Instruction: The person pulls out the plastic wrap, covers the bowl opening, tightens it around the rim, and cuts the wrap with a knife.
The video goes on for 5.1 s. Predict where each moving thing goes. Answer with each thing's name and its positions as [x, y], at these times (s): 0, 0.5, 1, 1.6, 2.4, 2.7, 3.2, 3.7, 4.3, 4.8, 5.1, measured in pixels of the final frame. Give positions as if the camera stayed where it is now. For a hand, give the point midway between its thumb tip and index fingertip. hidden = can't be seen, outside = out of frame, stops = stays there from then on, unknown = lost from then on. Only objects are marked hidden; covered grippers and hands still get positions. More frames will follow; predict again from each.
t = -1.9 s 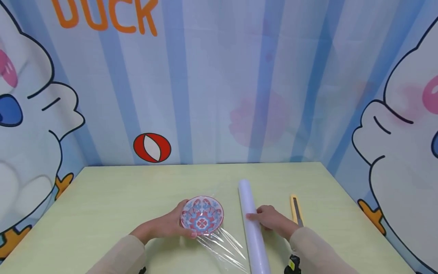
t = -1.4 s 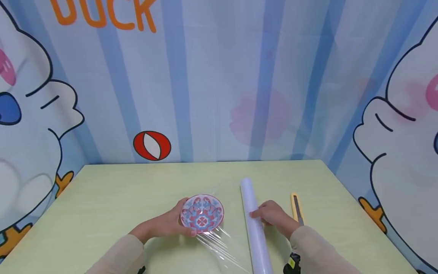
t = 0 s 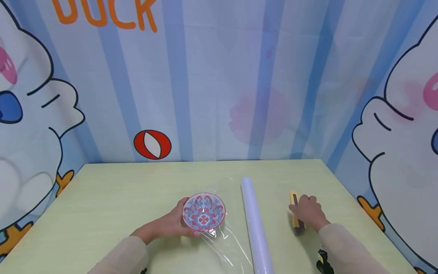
small red and blue patterned bowl: [204, 212] [204, 210] [205, 209] [210, 208] [207, 209] [208, 209] [210, 207] [208, 208] [212, 207] [230, 212] [230, 212]
yellow utility knife: [296, 212] [293, 212] [281, 191] [264, 188] [265, 193] [267, 195] [269, 201] [276, 212] [275, 213] [271, 213] [262, 209]
left hand: [196, 207] [196, 208] [195, 210] [197, 205] [198, 205] [198, 205] [198, 205] [198, 206] [197, 197] [204, 187] [209, 183]
right hand: [288, 200] [288, 210] [273, 189] [258, 188] [257, 185] [258, 183] [260, 182] [263, 188] [262, 189] [257, 188] [250, 190]

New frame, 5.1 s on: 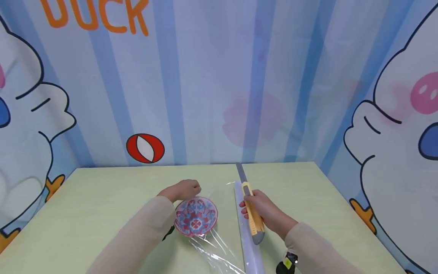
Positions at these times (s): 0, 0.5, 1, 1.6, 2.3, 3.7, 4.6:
yellow utility knife: [253, 212] [239, 210] [236, 212] [236, 219] [236, 222] hidden [277, 261]
left hand: [202, 187] [213, 183] [218, 186] [218, 186] [219, 182] [219, 180] [207, 183]
right hand: [242, 193] [232, 195] [231, 197] [231, 201] [230, 209] unknown

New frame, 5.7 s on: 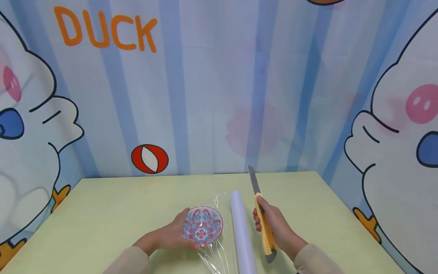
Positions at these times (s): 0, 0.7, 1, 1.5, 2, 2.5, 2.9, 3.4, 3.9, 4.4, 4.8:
white roll of plastic wrap: [242, 236] [242, 236] [242, 236] [249, 234] [254, 234] [261, 235] stops
yellow utility knife: [265, 226] [264, 228] [265, 224] [272, 223] [273, 223] [272, 223] [277, 222] [281, 221] [285, 216] [293, 220] [292, 224]
right hand: [252, 199] [251, 206] [254, 206] [257, 199] [261, 203] [260, 205] [264, 205] [268, 209] [274, 204] [282, 208] [282, 208]

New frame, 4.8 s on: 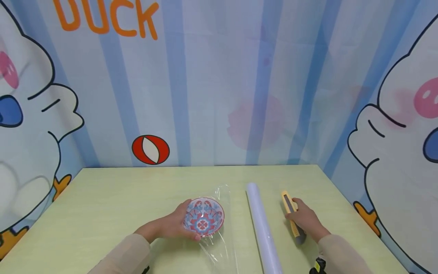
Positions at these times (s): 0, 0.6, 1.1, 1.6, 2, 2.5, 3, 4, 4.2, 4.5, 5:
clear plastic wrap sheet: [222, 233] [222, 233] [222, 233] [222, 234] [222, 234] [221, 234] [218, 236] [215, 240] stops
right hand: [283, 202] [282, 208] [281, 206] [273, 191] [244, 181] [225, 182] [221, 188] [224, 203] [224, 207] [224, 211] [223, 217]

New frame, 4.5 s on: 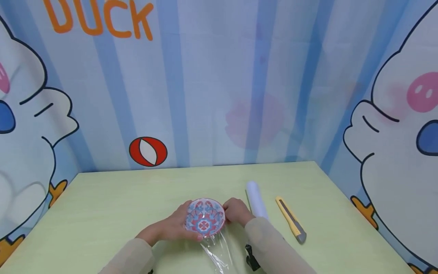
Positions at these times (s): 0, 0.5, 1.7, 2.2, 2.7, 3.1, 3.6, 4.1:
clear plastic wrap sheet: [216, 240] [217, 241] [218, 238] [216, 235] [214, 231] [216, 231] [211, 222] [211, 221]
right hand: [224, 211] [223, 217] [225, 228] [226, 243] [226, 238] [229, 228] [227, 222] [227, 215]

